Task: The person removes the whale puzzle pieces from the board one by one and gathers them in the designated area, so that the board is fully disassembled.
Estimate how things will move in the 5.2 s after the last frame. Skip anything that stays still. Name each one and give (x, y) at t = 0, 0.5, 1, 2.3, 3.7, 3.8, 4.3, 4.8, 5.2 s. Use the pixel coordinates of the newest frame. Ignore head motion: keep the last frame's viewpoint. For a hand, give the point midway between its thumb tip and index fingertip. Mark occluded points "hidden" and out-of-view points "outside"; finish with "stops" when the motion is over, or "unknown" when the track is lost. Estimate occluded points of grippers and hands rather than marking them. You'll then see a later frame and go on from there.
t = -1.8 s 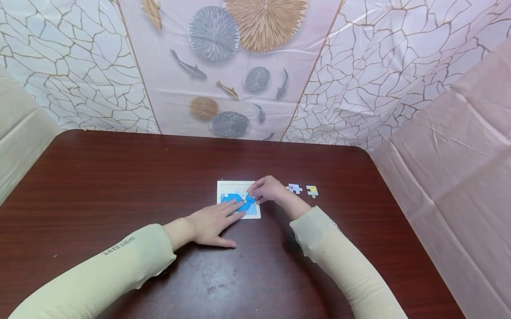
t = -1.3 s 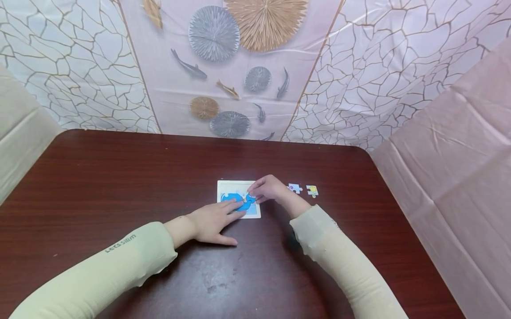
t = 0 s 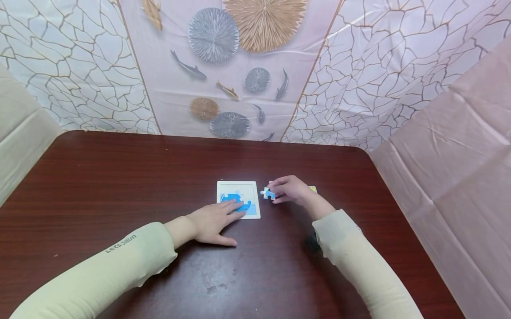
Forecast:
puzzle piece with whale tail: (269, 193) (283, 192) (297, 194) (314, 205) stops
right hand: (275, 188) (290, 188) (304, 189) (320, 198) (298, 182) (293, 181) (267, 181) (253, 186) (248, 188)

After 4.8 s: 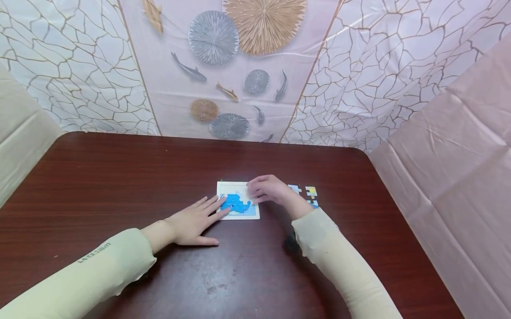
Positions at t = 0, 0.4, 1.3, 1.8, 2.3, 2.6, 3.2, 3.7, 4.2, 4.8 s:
solid blue puzzle piece: (238, 198) (238, 198) (237, 199) (237, 198) (237, 198) (236, 198) (237, 197) (247, 197) (261, 198) (281, 197)
right hand: (253, 186) (248, 189) (245, 189) (244, 190) (243, 191) (243, 191) (246, 190) (255, 190) (269, 190) (288, 190)

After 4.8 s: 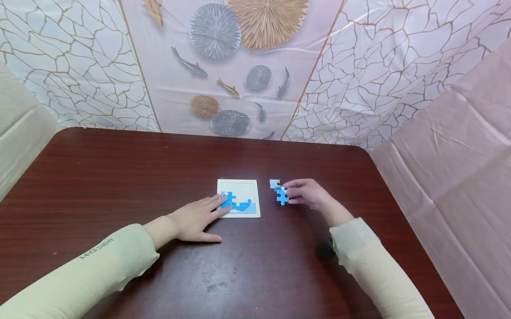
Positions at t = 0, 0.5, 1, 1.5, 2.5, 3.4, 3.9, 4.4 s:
solid blue puzzle piece: (282, 196) (293, 198) (295, 202) stops
right hand: (289, 188) (301, 191) (302, 193) (305, 192) (298, 186) (244, 186) (235, 186) (233, 187)

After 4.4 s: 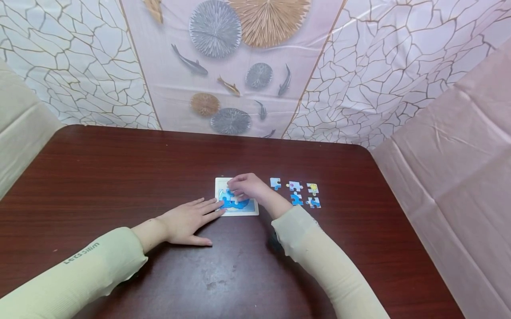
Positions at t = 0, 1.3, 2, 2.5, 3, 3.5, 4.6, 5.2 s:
puzzle piece with whale head: (226, 194) (226, 194) (235, 188) (255, 186) (271, 189) (280, 194) (278, 197) hidden
right hand: (233, 185) (233, 190) (244, 184) (264, 182) (279, 185) (288, 189) (288, 190) (267, 191)

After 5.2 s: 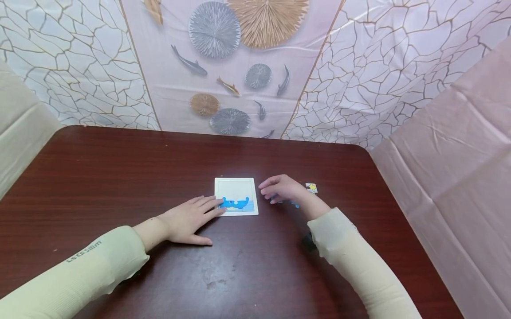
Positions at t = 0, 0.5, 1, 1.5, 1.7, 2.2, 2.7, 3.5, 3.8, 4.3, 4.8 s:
blue corner puzzle piece: (248, 206) (248, 206) (248, 206) (249, 206) (249, 206) (248, 205) (248, 203) (255, 202) (265, 201) (280, 202) (296, 205)
right hand: (266, 190) (254, 192) (251, 193) (252, 193) (251, 193) (251, 193) (252, 197) (262, 196) (271, 196) (286, 197) (301, 199)

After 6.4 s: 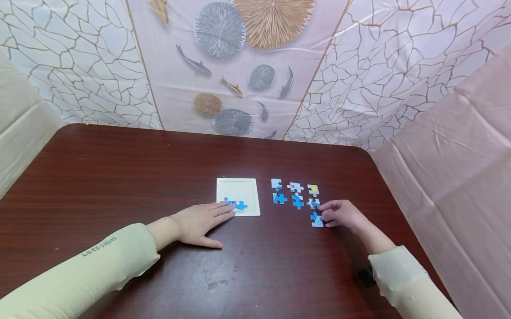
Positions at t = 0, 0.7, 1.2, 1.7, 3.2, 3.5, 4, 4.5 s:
puzzle piece with whale belly: (240, 206) (240, 206) (240, 206) (240, 206) (238, 205) (238, 207) (243, 205) (259, 205)
right hand: (323, 212) (297, 198) (263, 195) (252, 194) (246, 201) (246, 203) (252, 201) (268, 201)

